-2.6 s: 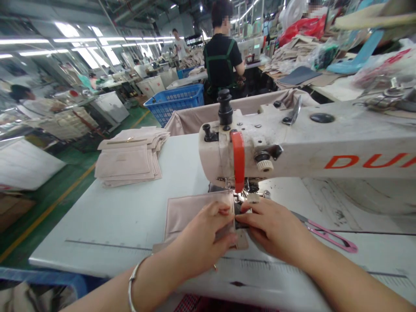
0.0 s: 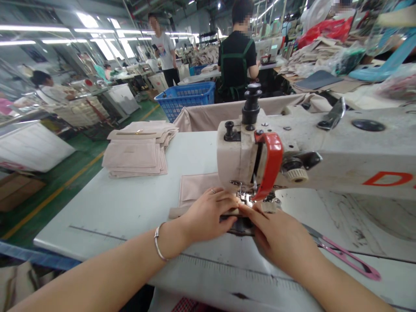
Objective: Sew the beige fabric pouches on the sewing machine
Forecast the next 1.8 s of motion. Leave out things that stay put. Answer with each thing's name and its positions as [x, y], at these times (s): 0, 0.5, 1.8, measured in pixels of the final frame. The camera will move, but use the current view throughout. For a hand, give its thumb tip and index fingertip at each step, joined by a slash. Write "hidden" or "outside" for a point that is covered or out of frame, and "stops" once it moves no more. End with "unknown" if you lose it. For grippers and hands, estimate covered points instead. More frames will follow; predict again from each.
beige fabric pouch: [205, 196] [208, 183] [204, 184]
left hand: [235, 218]/[242, 210] [228, 207]/[234, 206] [233, 202]/[240, 203]
right hand: [259, 225]/[241, 209] [260, 208]/[264, 211] [254, 212]/[242, 202]

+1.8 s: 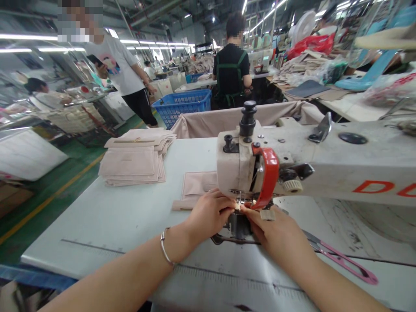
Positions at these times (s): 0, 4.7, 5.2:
left hand: [233, 208]/[239, 210] [119, 208]/[128, 205] [125, 178]/[137, 164]

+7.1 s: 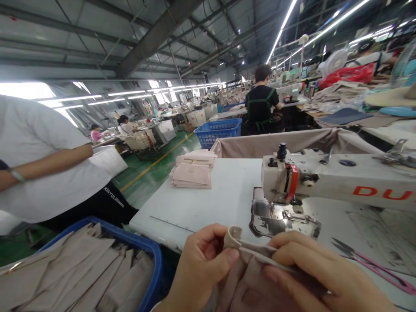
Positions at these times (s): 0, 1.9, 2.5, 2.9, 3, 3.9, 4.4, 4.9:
beige fabric pouch: [254, 282] hidden hidden [248, 280] [248, 287] [237, 229] [247, 215] [250, 211]

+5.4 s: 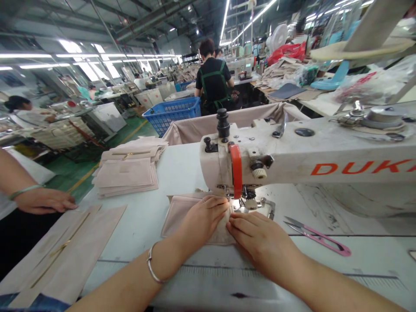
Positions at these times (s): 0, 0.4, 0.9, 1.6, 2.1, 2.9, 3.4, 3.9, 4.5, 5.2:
left hand: [225, 212]/[233, 207] [226, 212]/[232, 206] [224, 215]/[233, 210] [229, 248]/[234, 219] [226, 248]/[231, 218] [222, 257]/[228, 236] [217, 239]/[233, 232] [227, 233]/[236, 224] [231, 246]/[239, 241] [234, 247]/[239, 242]
right hand: [237, 236]/[228, 232] [233, 243]/[227, 235] [233, 241]/[226, 233] [280, 234]/[249, 226] [247, 226]/[248, 224] [240, 241]/[237, 239] [242, 242]/[241, 242] unknown

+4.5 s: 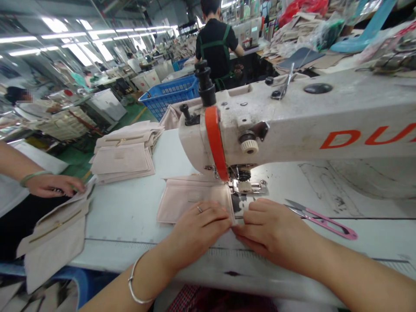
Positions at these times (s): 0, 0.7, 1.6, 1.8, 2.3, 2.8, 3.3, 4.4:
beige fabric pouch: [195, 201] [195, 201] [191, 182] [191, 178] [191, 172] [191, 172] [211, 244] [207, 232]
left hand: [226, 228]/[234, 224] [228, 229]/[234, 225] [225, 202]/[232, 201] [224, 196]/[231, 196] [222, 184]/[225, 184] [218, 183]/[225, 183] unknown
right hand: [238, 233]/[236, 235] [240, 234]/[238, 238] [240, 215]/[228, 202] [239, 212]/[229, 199] [239, 212]/[230, 200] [238, 212]/[229, 199] [239, 219]/[225, 209] [249, 309]/[234, 294]

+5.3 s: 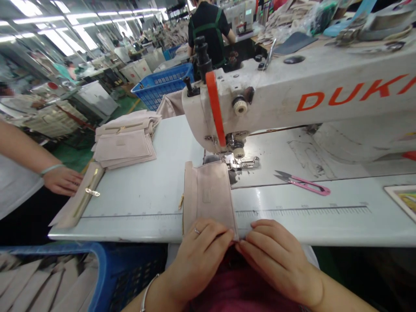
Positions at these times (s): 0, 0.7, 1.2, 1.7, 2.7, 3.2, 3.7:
beige fabric pouch: [209, 199] [207, 199] [205, 194] [204, 179] [200, 152] [198, 144] [198, 187]
left hand: [227, 244]/[235, 236] [231, 235]/[234, 233] [231, 206]/[234, 190] [223, 216]/[230, 212] [220, 176]/[228, 172] [218, 165]/[224, 165] [219, 175]/[225, 176]
right hand: [249, 251]/[239, 247] [244, 250]/[232, 240] unknown

